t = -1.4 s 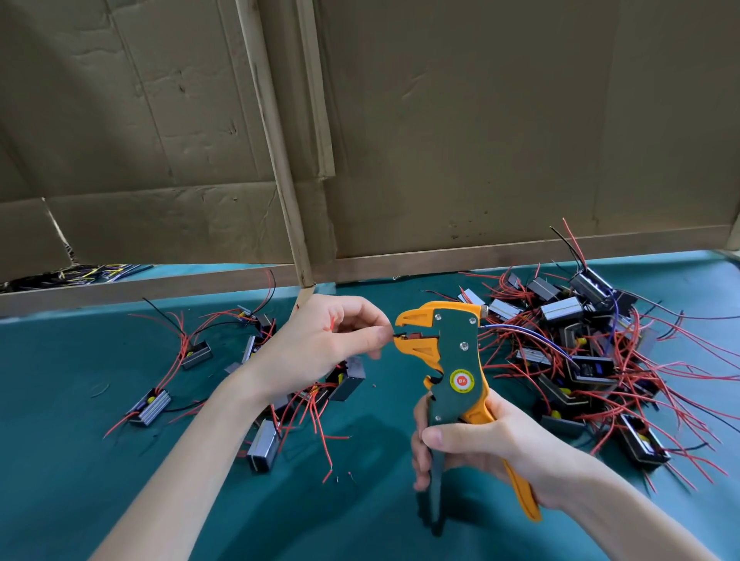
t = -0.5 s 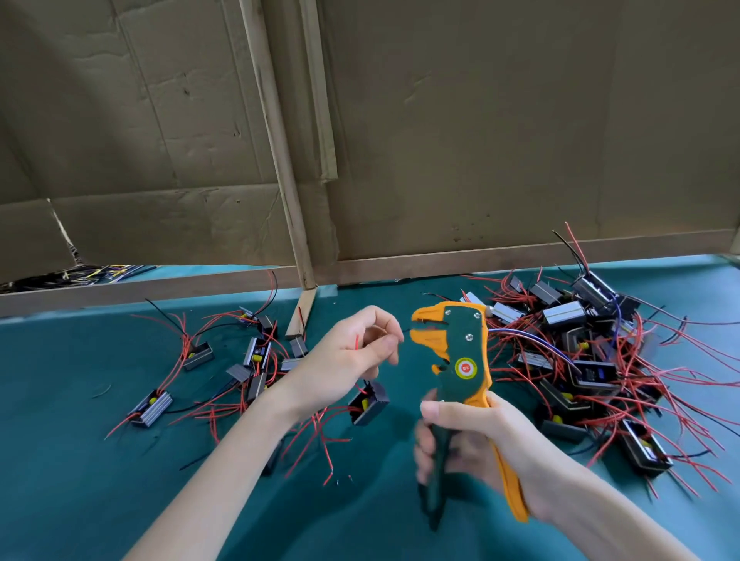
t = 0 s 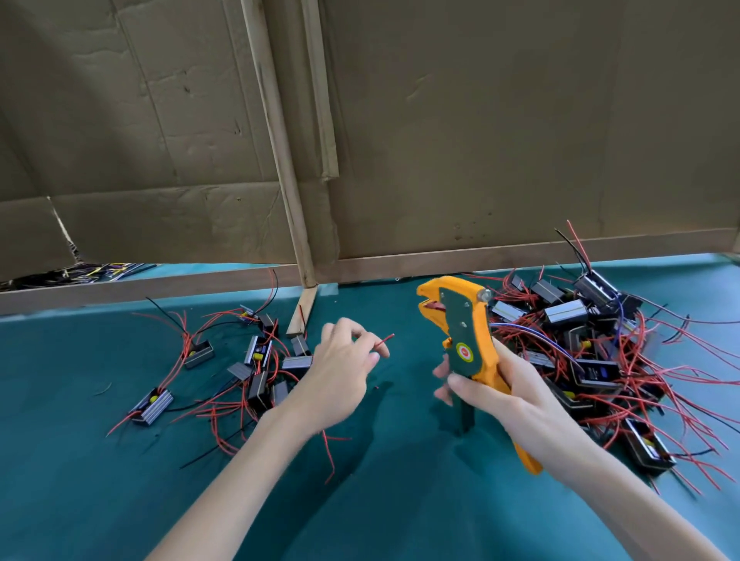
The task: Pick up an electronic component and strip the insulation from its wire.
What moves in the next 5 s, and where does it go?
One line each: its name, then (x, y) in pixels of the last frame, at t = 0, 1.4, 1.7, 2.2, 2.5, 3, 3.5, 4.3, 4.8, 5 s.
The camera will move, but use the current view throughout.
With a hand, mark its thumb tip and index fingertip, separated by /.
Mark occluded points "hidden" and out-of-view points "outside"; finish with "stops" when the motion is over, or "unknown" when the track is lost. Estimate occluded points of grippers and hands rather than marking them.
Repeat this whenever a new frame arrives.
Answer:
green and orange wire stripper: (466, 356) (469, 367) (468, 367) (470, 366) (470, 365) (467, 371) (464, 377) (466, 382) (469, 379) (458, 377)
gray component with red wires: hidden hidden (385, 387) (380, 395) (380, 395) (340, 381) (320, 392) (327, 378) (336, 379) (340, 384)
left hand: (370, 346)/(384, 348) (394, 315)/(401, 319) (391, 311)/(392, 317) (391, 300)/(391, 306) (393, 306)/(394, 313) (398, 315)/(398, 327) (397, 322)/(395, 336) (393, 329)/(396, 337) (386, 330)/(391, 340) (382, 333)/(385, 343)
right hand: (451, 377)/(445, 366) (432, 419)/(424, 408) (431, 419)/(424, 411) (433, 418)/(425, 410) (428, 422)/(424, 409) (432, 428)/(422, 412) (430, 430)/(423, 416) (425, 431)/(437, 430) (413, 414)/(452, 444) (405, 426)/(427, 437)

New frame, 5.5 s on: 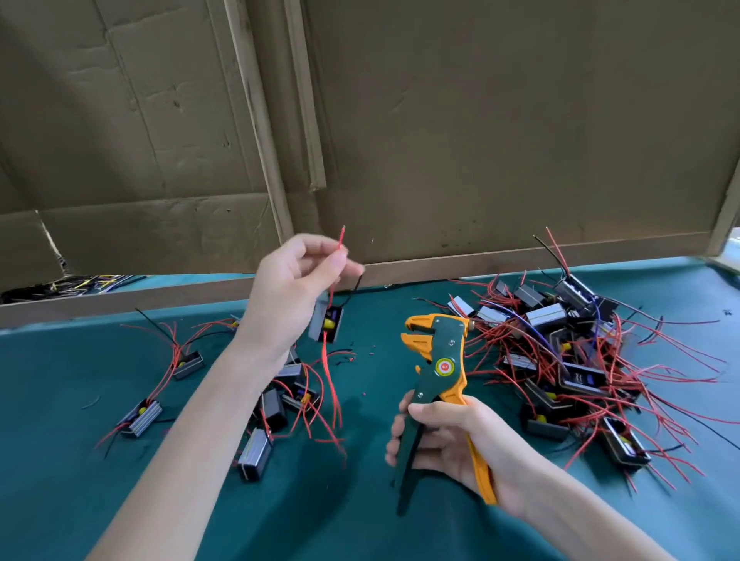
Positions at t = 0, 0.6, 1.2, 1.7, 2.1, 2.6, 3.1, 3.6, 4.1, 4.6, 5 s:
green and orange wire stripper: (442, 376) (458, 387) (444, 375) (445, 374) (455, 364) (464, 356) (463, 356) (459, 357) (453, 361) (447, 364) (449, 372)
gray component with red wires: (325, 322) (572, 318) (541, 343) stops
gray component with red wires: hidden (293, 353) (308, 342) (320, 334) (329, 327) (346, 400) (347, 407) (348, 396) (350, 393) (305, 407) (298, 407)
left hand: (341, 252)/(345, 252) (554, 266)/(537, 249) (287, 356)/(286, 333) (304, 348)/(273, 353) (329, 316)/(326, 332) (348, 398)/(346, 395) (372, 368)/(376, 362) (364, 348)/(369, 340) (359, 346)/(371, 336) (372, 323)/(375, 327) (380, 316)/(384, 318)
right hand: (405, 423)/(395, 418) (416, 416)/(406, 425) (414, 414)/(403, 416) (415, 412)/(404, 415) (426, 400)/(411, 398) (436, 387)/(419, 387) (436, 381)/(412, 384) (433, 387)/(409, 388) (427, 394)/(402, 393) (421, 408)/(397, 401) (410, 430)/(406, 408)

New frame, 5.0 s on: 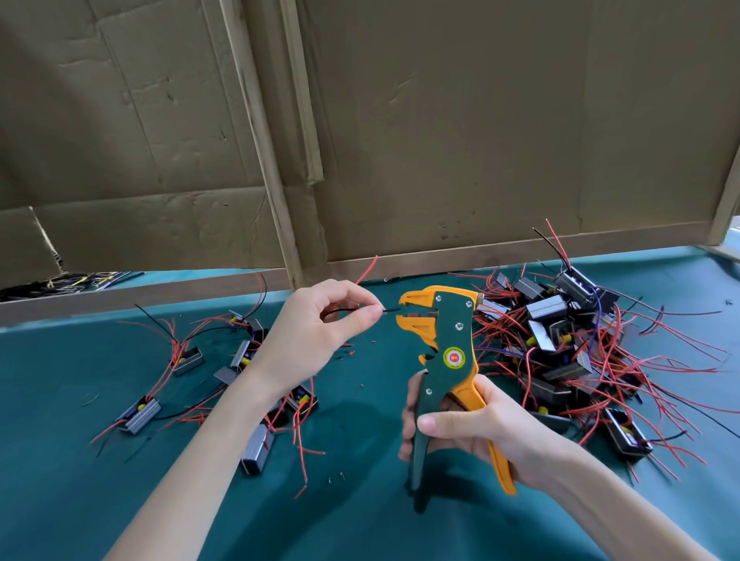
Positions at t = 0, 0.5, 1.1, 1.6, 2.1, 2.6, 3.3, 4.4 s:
green and orange wire stripper: (450, 365) (445, 375) (446, 381) (464, 366) (472, 350) (456, 364) (447, 380) (450, 388)
gray component with red wires: (298, 402) (288, 401) (274, 400) (327, 364) (322, 360) (319, 378) (300, 377) (297, 380)
left hand: (379, 310)/(384, 311) (380, 322)/(385, 321) (378, 329)/(384, 331) (365, 306)/(385, 315) (328, 288)/(330, 256) (380, 315)/(385, 315) (385, 329)/(385, 334) (370, 337)/(373, 346)
right hand: (411, 424)/(406, 402) (409, 433)/(405, 413) (405, 430)/(416, 430) (406, 407)/(439, 431) (423, 389)/(415, 382) (414, 414)/(406, 400) (414, 435)/(404, 421) (403, 437)/(419, 442)

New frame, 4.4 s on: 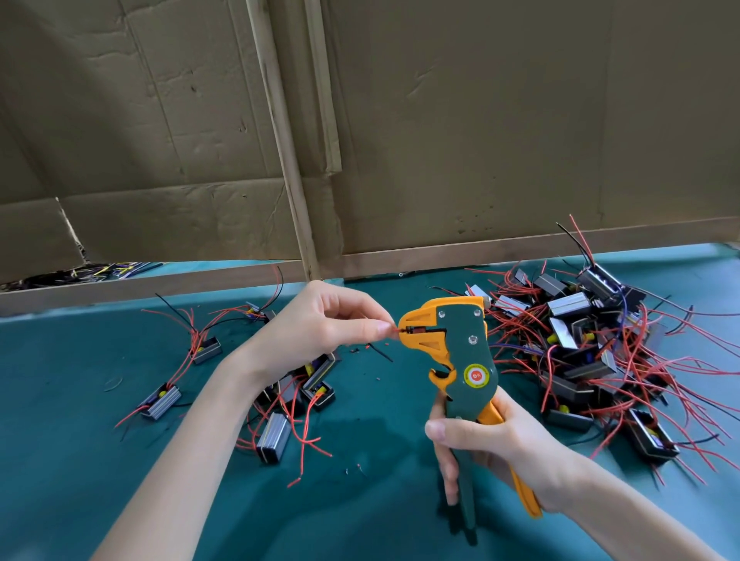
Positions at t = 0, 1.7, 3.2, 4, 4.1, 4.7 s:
green and orange wire stripper: (472, 383) (482, 358) (473, 354) (473, 360) stops
gray component with red wires: hidden (307, 362) (336, 354) (343, 345) (346, 343) (355, 354)
left hand: (390, 329)/(393, 339) (484, 310)/(461, 273) (352, 330)/(359, 329) (397, 292)/(397, 300) (399, 290)/(397, 298) (407, 293)/(402, 304)
right hand: (425, 430)/(440, 436) (441, 396)/(425, 391) (440, 398)/(423, 388) (432, 409)/(423, 391) (433, 409)/(422, 393) (439, 410)/(426, 394)

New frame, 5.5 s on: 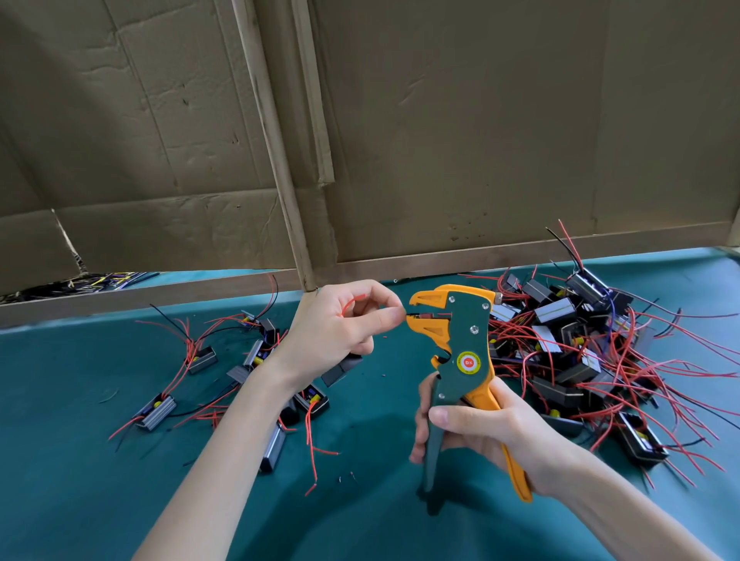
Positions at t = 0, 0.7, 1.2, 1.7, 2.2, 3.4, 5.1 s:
green and orange wire stripper: (465, 371) (478, 362) (485, 348) (477, 350) (464, 360) (460, 369) (460, 365)
gray component with red wires: (341, 369) (357, 369) (370, 375) (380, 379) (357, 375) (336, 372) (344, 321)
left hand: (404, 311)/(395, 320) (384, 310)/(381, 308) (390, 354)/(386, 370) (382, 329)/(393, 332) (393, 305)/(399, 315) (401, 311)/(401, 325) (352, 278)/(363, 285)
right hand: (425, 414)/(419, 406) (426, 398)/(449, 428) (441, 381)/(431, 380) (440, 386)/(431, 382) (425, 402)/(415, 395) (425, 417)/(413, 408) (422, 409)/(412, 403)

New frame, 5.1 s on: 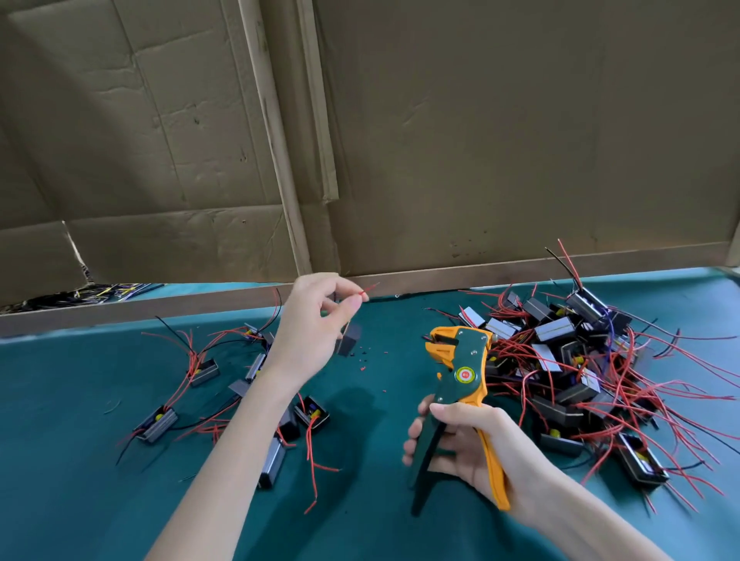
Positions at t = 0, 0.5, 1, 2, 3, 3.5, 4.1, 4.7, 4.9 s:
gray component with red wires: (348, 339) (587, 326) hidden hidden hidden hidden hidden hidden hidden
gray component with red wires: (311, 414) (311, 414) (329, 403) (359, 385) (360, 384) (361, 386) (347, 369) (357, 375) (352, 373)
left hand: (355, 295)/(366, 302) (577, 282)/(586, 283) (418, 341)/(432, 341) (368, 360)/(363, 344) (374, 355)/(372, 348) (374, 355)/(372, 348) (383, 321)/(393, 325) (404, 329)/(401, 338) (404, 332)/(401, 341)

